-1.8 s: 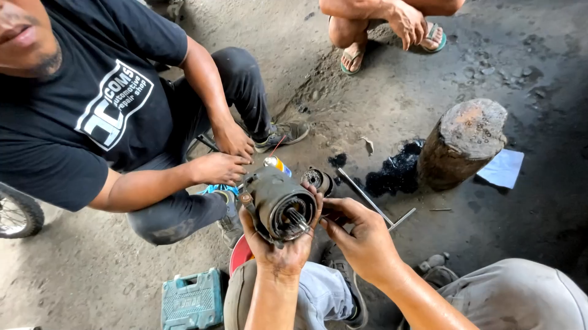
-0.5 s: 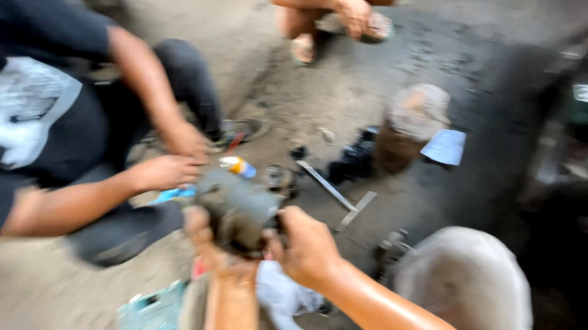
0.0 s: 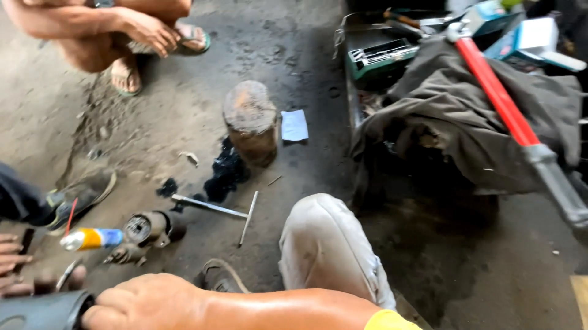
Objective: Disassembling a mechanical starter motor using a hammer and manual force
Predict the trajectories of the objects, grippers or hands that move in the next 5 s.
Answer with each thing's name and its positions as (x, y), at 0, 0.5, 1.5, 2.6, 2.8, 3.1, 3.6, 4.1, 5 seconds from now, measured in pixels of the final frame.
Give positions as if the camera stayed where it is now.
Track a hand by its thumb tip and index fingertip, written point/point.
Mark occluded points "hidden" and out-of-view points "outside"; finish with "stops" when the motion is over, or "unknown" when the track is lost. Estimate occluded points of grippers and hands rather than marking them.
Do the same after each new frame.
cylindrical metal starter motor body: (44, 313) (50, 311) (50, 289) (322, 179) (351, 184) (353, 184) (363, 189) (377, 200) (366, 206)
dirty brown rag: hidden hidden hidden (418, 241) (383, 213) (361, 227) (363, 238) (370, 250) (363, 257)
right hand: (108, 320)/(99, 316) (124, 316)/(125, 298) (396, 164)/(388, 165) (439, 225)/(447, 210) (392, 220)/(398, 196) (358, 226)/(378, 194) (381, 224)/(372, 199) (397, 223)/(387, 211) (377, 242)/(366, 226)

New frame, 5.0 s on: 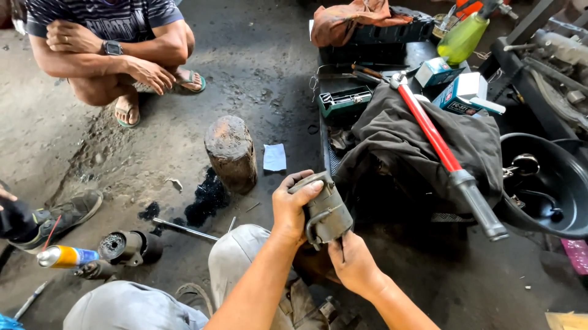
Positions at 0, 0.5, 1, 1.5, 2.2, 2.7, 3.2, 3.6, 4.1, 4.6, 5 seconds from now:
cylindrical metal starter motor body: (322, 208) (325, 209) (325, 204) (311, 201) (294, 197) (241, 204) (106, 245) (129, 245) (125, 251) (126, 245) (69, 249)
dirty brown rag: (322, 257) (320, 259) (320, 251) (319, 234) (319, 221) hidden hidden hidden hidden hidden hidden
left hand: (316, 185)/(312, 173) (328, 197)/(319, 169) (325, 189)/(311, 168) (283, 176)/(291, 177) (258, 175)/(277, 173) (193, 200)/(220, 181) (82, 248)/(71, 212) (115, 240)/(116, 219) (112, 251)/(112, 216) (94, 260)/(134, 235) (68, 258)/(116, 225)
right hand: (334, 243)/(325, 229) (334, 241)/(323, 236) (335, 242)/(328, 229) (328, 222)/(328, 216) (322, 222)/(324, 216) (360, 233)/(376, 201) (122, 293)/(119, 221) (136, 274)/(136, 235) (133, 285)/(145, 245) (121, 269)/(123, 245) (285, 206)/(287, 201)

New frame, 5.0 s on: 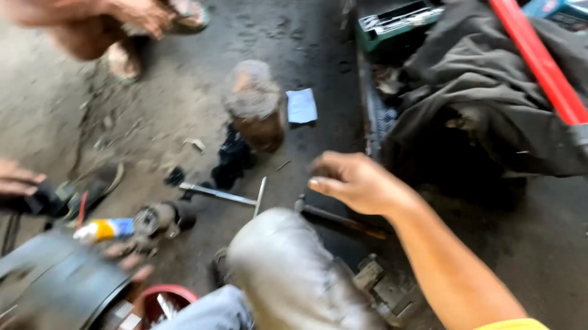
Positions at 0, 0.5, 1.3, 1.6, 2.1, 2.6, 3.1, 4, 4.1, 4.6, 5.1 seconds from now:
cylindrical metal starter motor body: (57, 289) (111, 309) (160, 320) (161, 315) (184, 325) (172, 302) (163, 304) (162, 307) stops
ball-peen hammer with wooden handle: (336, 218) (305, 201) (290, 201) (219, 272) (143, 286) (224, 248) (203, 242) (230, 264) (213, 237) (235, 265) (211, 234)
left hand: (60, 300)/(110, 243) outside/(153, 287) outside/(172, 286) outside/(168, 280) outside/(176, 277) (141, 316)/(171, 283) (132, 321)/(161, 283) (122, 328)/(160, 279) (124, 322)/(160, 284) (123, 324)/(153, 283) (123, 324)/(155, 285)
right hand: (317, 187)/(317, 178) (320, 206)/(322, 207) (270, 214)/(248, 200) (213, 267)/(165, 260) (143, 311)/(115, 308) (218, 235)/(171, 239) (202, 263)/(182, 246) (213, 250)/(173, 250) (226, 235)/(174, 229) (219, 252)/(172, 251) (219, 235)/(171, 229)

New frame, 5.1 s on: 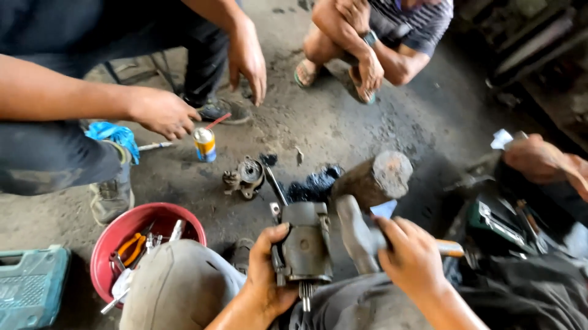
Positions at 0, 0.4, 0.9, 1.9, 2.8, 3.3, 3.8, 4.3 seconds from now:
cylindrical metal starter motor body: (304, 243) (302, 239) (303, 235) (304, 240) (306, 241) (299, 256) (292, 217) (288, 214)
ball-peen hammer with wooden handle: (375, 238) (375, 260) (363, 232) (361, 220) (360, 243) (402, 203) (329, 196) (334, 197)
left hand: (280, 227)/(309, 227) (278, 225)/(309, 223) (282, 228)/(308, 226) (283, 231)/(308, 232) (282, 228)/(309, 230) (267, 227)/(308, 217) (266, 204)/(279, 187) (276, 208)/(277, 196)
right hand: (385, 245)/(373, 213) (379, 252)/(369, 222) (375, 245)/(366, 212) (376, 242)/(368, 212) (374, 254)/(363, 221) (360, 205)/(353, 195) (312, 223)/(307, 217) (316, 220)/(312, 192)

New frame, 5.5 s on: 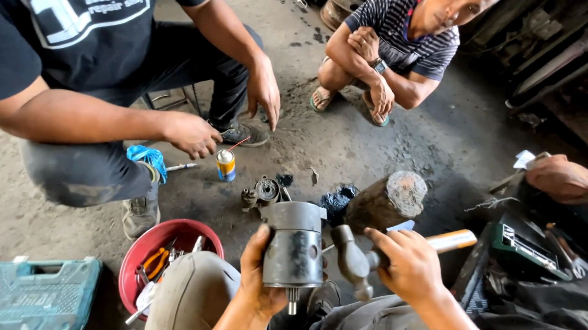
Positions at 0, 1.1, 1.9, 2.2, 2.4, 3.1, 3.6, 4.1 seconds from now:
ball-peen hammer with wooden handle: (369, 260) (390, 266) (358, 231) (358, 227) (383, 287) (362, 226) (385, 286) (370, 256)
left hand: (262, 227)/(308, 227) (262, 230)/(318, 237) (257, 229)/(291, 231) (256, 228)/(299, 229) (256, 225)/(307, 233) (256, 225)/(300, 227) stops
right hand: (381, 264)/(368, 229) (377, 242)/(375, 224) (374, 247)/(365, 217) (371, 247)/(362, 217) (368, 247)/(363, 228) (370, 242)/(361, 220) (366, 246)/(362, 229) (369, 251)/(363, 223)

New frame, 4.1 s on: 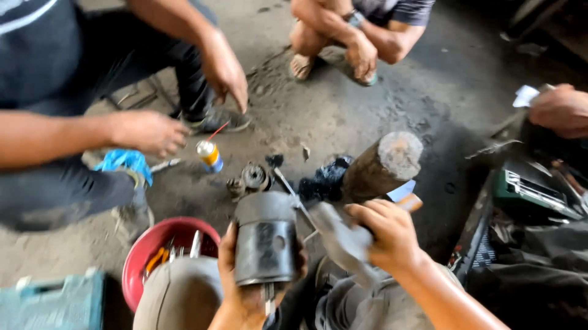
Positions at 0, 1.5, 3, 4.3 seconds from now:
cylindrical metal starter motor body: (266, 238) (262, 224) (268, 247) (307, 257)
ball-peen hammer with wooden handle: (358, 238) (377, 190) (358, 214) (375, 239)
left hand: (229, 224)/(283, 218) (223, 215)/(262, 203) (230, 245)/(274, 212) (273, 230)/(307, 232)
right hand: (357, 233)/(346, 205) (351, 195)/(350, 177) (340, 237)/(336, 231) (375, 232)/(374, 224)

